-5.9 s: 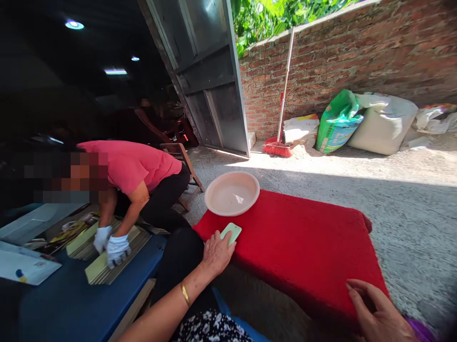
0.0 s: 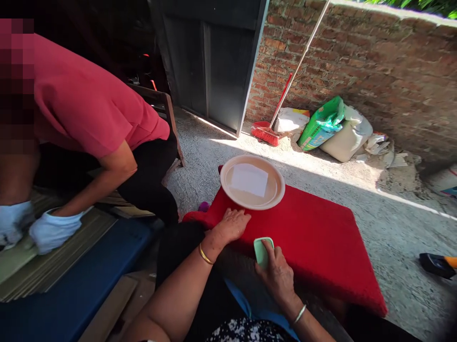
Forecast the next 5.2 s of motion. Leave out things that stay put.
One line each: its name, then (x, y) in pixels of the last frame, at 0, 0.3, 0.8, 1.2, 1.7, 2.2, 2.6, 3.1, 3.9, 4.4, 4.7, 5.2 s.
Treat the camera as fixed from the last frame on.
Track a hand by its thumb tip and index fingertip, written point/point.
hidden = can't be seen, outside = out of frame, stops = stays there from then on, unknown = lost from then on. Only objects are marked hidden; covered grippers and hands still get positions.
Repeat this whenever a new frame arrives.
light green scrub brush: (264, 252) (253, 255) (371, 270) (367, 257) (324, 213) (318, 201) (340, 202) (287, 183) (286, 182) (294, 191) (299, 197) (328, 207)
left hand: (242, 220)/(250, 221) (240, 219)/(248, 218) (265, 228)/(270, 223) (263, 233)/(270, 221) (262, 234)/(269, 223) (261, 234)/(270, 223) (264, 235)/(271, 223) stops
right hand: (261, 262)/(261, 243) (254, 273)/(252, 245) (361, 270)/(364, 267) (362, 254)/(364, 252) (322, 218)/(324, 214) (315, 205)/(318, 202) (338, 204)/(338, 207) (287, 186)/(287, 186) (289, 188)/(288, 189) unknown

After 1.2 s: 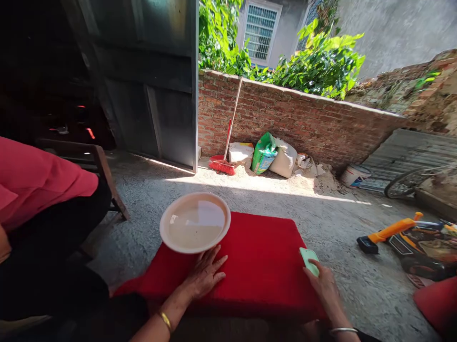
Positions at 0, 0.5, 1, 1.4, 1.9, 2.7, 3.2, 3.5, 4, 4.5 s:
light green scrub brush: (310, 261) (273, 230) (267, 220) (283, 215) (238, 209) (237, 209) (245, 216) (250, 221) (275, 223) (263, 219)
right hand: (306, 260)/(308, 257) (272, 236)/(274, 231) (265, 224)/(268, 220) (282, 217)/(284, 220) (238, 213)/(239, 212) (240, 214)/(240, 215) unknown

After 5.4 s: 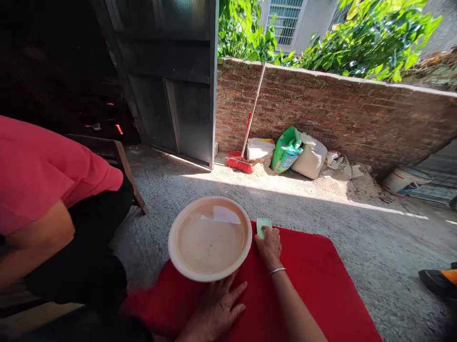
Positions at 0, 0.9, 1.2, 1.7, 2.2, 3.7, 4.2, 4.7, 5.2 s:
light green scrub brush: (264, 228) (284, 220) (331, 242) (260, 232) (318, 244) (331, 233) (319, 231) (331, 241) (298, 253)
right hand: (260, 235)/(264, 229) (280, 224)/(282, 222) (322, 241)/(329, 241) (258, 240)/(259, 234) (316, 248)/(320, 245) (329, 237)/(331, 241) (315, 232)/(315, 235) (325, 244)/(326, 241) (298, 259)/(300, 252)

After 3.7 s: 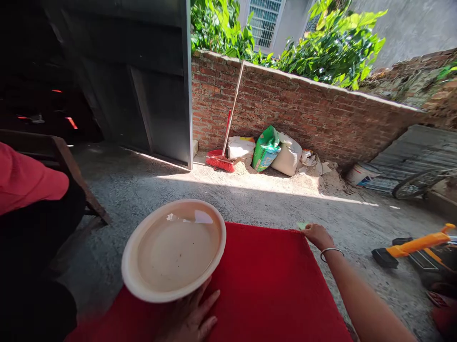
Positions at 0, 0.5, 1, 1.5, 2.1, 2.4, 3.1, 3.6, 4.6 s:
light green scrub brush: (303, 227) (293, 226) (303, 235) (274, 250) (231, 241) (269, 235) (268, 257) (317, 277) (228, 294)
beige plastic basin: (175, 250) (175, 250) (175, 250) (175, 250) (175, 250) (175, 250) (175, 250) (175, 250) (188, 240)
left hand: (207, 315)/(217, 292) (208, 317)/(218, 293) (209, 315)/(220, 290) (208, 310)/(219, 288) (216, 320)/(222, 295) (222, 332)/(227, 300) (202, 324)/(210, 309) (182, 304)/(193, 307) (159, 268)/(150, 250)
right hand: (301, 231)/(303, 235) (289, 228)/(290, 230) (297, 238)/(298, 235) (273, 256)/(275, 249) (223, 256)/(225, 248) (261, 240)/(265, 235) (259, 265)/(265, 258) (305, 278)/(306, 276) (221, 311)/(225, 294)

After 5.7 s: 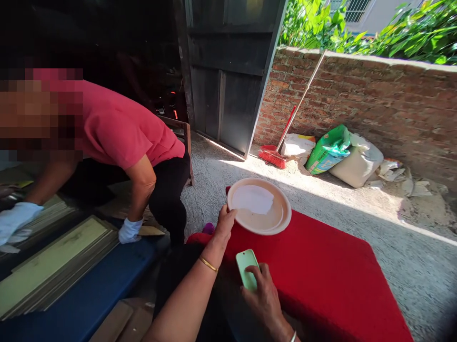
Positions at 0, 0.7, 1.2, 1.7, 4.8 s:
light green scrub brush: (248, 269) (246, 266) (248, 266) hidden (400, 316)

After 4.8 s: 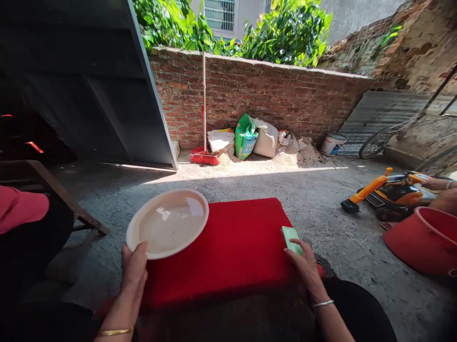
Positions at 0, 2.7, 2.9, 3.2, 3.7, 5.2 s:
light green scrub brush: (292, 240) (279, 232) (289, 229) (272, 237) hidden (222, 249)
left hand: (148, 241)/(140, 239) (144, 241)/(136, 239) (145, 240)/(137, 238) (147, 238)/(139, 234) (145, 240)/(142, 235) (140, 246)/(142, 236)
right hand: (287, 250)/(288, 243) (281, 238)/(279, 230) (284, 236)/(284, 230) (265, 247)/(267, 239) unknown

